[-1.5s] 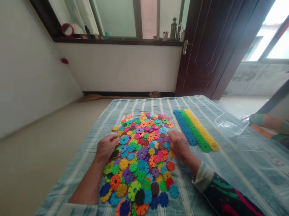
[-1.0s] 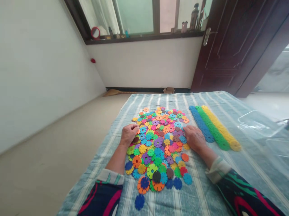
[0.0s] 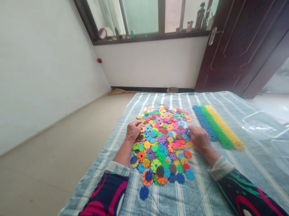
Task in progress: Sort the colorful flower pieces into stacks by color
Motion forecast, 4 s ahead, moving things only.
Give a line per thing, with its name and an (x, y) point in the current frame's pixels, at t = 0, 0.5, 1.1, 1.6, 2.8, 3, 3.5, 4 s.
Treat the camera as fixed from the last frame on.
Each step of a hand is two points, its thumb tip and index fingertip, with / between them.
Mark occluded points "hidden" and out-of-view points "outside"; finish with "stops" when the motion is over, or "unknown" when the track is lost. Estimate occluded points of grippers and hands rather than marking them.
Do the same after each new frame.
blue flower piece: (187, 132) (186, 129) (187, 127) (212, 131) (211, 133) hidden hidden hidden
blue flower piece: hidden hidden hidden hidden hidden (147, 125) (180, 136) (202, 134)
left hand: (142, 124)/(144, 124) (148, 125)/(146, 126) (148, 125)/(144, 126) (148, 124)/(144, 127) (148, 124)/(144, 126) (149, 123)/(146, 126) (177, 134)/(173, 138) (185, 138)/(184, 143)
right hand: (190, 129)/(190, 133) (190, 128)/(185, 126) (190, 126)/(186, 123) (214, 130)/(208, 130) (213, 137)/(209, 131) (212, 137)/(209, 131) (186, 140)/(184, 135) (205, 134)/(202, 135)

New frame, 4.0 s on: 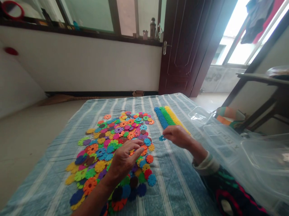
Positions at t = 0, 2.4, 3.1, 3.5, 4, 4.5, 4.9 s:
blue flower piece: (162, 138) (171, 137) (171, 137) (171, 137) (171, 137) hidden hidden
blue flower piece: hidden hidden (116, 147) (133, 150) (140, 147) (170, 133) (171, 133)
left hand: (144, 149)/(143, 155) (95, 156)/(94, 162) (116, 145)/(115, 148) (133, 149)/(133, 150) (139, 147)/(140, 149) (167, 131)/(169, 133) (168, 131)/(170, 133)
right hand: (164, 138)/(161, 139) (169, 137)/(167, 136) (175, 135)/(172, 132) (173, 139)/(170, 132) (174, 137)/(172, 134) (176, 136)/(174, 135) (176, 135)/(175, 135)

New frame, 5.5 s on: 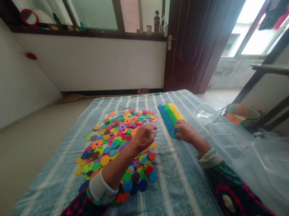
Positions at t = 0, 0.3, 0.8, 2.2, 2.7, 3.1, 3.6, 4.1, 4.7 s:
left hand: (155, 131)/(157, 134) (117, 136)/(120, 137) (89, 155)/(93, 152) (92, 153)/(96, 148) (104, 154)/(107, 151) (105, 153)/(108, 149) (127, 135)/(129, 135) (143, 128)/(145, 127) (140, 127)/(140, 128)

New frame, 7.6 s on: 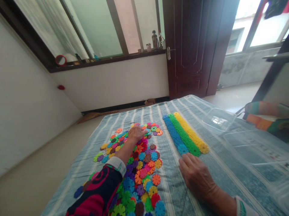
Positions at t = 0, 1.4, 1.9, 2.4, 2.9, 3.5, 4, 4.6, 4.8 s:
light blue flower piece: hidden hidden hidden hidden hidden hidden (149, 136) (150, 136) (170, 146)
left hand: (146, 130)/(143, 135) (182, 149)/(181, 152) (180, 147)/(180, 150) (152, 132)/(153, 135) (148, 135)/(148, 134) (150, 136)/(148, 136) (146, 140)/(146, 141) (147, 135)/(148, 139) (165, 145)/(165, 151)

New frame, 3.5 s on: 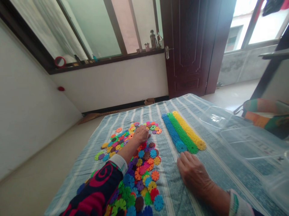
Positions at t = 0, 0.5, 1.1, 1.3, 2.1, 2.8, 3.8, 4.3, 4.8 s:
light blue flower piece: hidden (149, 134) (150, 134) (169, 144) (182, 150) stops
green flower piece: (153, 128) hidden hidden hidden hidden (153, 126) (188, 141) (194, 146) (194, 152)
left hand: (150, 135)/(148, 135) (146, 139)/(146, 139) (147, 134)/(147, 137) (164, 142)/(164, 148) (173, 143)/(172, 146) (152, 129)/(153, 129) (183, 139)/(184, 141) (191, 143)/(191, 146) (180, 137)/(180, 141)
right hand: (182, 163)/(181, 166) (182, 163)/(181, 166) (181, 162)/(181, 165) (181, 161)/(181, 167) (183, 162)/(182, 165) (183, 162)/(182, 164) (179, 165)/(179, 172) (179, 165)/(179, 170) (188, 158)/(188, 163)

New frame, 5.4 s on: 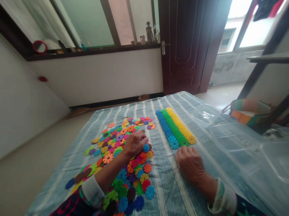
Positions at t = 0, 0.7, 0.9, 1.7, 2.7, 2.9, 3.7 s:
green flower piece: hidden hidden hidden hidden hidden (103, 136) (187, 144)
left hand: (147, 138)/(147, 143) (127, 147)/(128, 142) (129, 153)/(132, 150) (107, 143)/(110, 140) (106, 137)/(106, 141) (105, 134)/(105, 139) (184, 141)/(185, 145)
right hand: (180, 153)/(181, 157) (169, 168)/(173, 175) (167, 172)/(171, 178) (151, 178)/(150, 184) (153, 175)/(153, 183) (152, 174)/(153, 182) (193, 143)/(194, 149)

